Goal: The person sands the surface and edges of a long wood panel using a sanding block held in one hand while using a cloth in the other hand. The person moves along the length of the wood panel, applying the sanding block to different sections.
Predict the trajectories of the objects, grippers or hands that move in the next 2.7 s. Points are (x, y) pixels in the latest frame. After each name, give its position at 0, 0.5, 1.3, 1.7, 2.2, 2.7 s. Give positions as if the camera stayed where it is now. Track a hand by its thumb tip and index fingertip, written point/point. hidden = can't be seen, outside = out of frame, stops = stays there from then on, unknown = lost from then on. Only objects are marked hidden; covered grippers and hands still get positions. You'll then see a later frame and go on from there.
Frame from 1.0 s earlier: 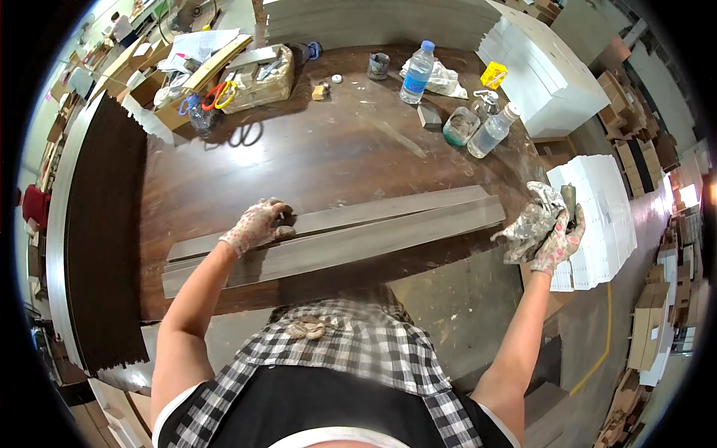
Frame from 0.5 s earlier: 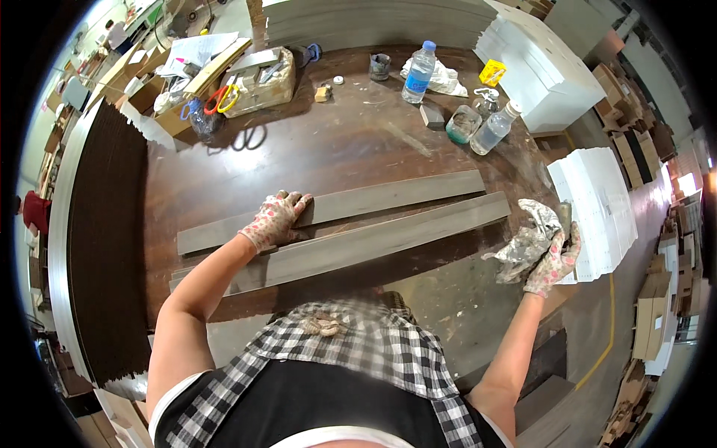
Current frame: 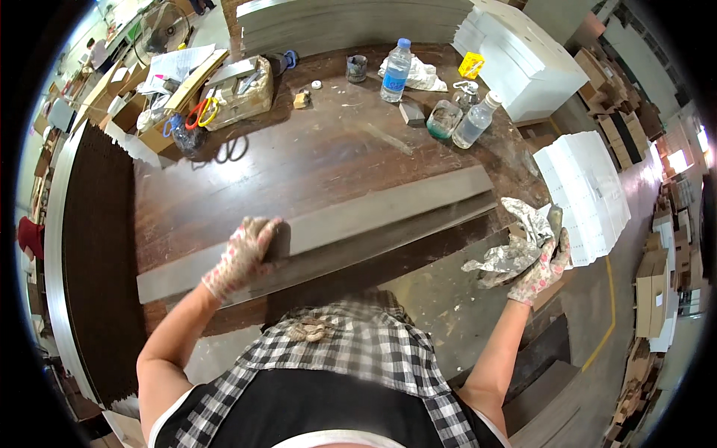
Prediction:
long grey wood panel: (323, 226) (303, 254) (254, 267) (246, 263) (235, 271) (241, 269)
stained white cloth: (514, 245) (440, 234) (289, 307) (284, 304) stops
dark sanding block: (555, 223) (474, 188) (254, 256) (156, 273) (156, 278) (159, 279)
left hand: (276, 261)/(277, 217) (308, 285)/(298, 230) (284, 318)/(277, 306) (287, 320)/(279, 305) (272, 329)/(275, 316) (281, 324)/(280, 300)
right hand: (549, 239)/(561, 229) (472, 214)/(482, 188) (265, 260)/(251, 242) (162, 277)/(154, 265) (163, 280)/(150, 271) (166, 284)/(156, 274)

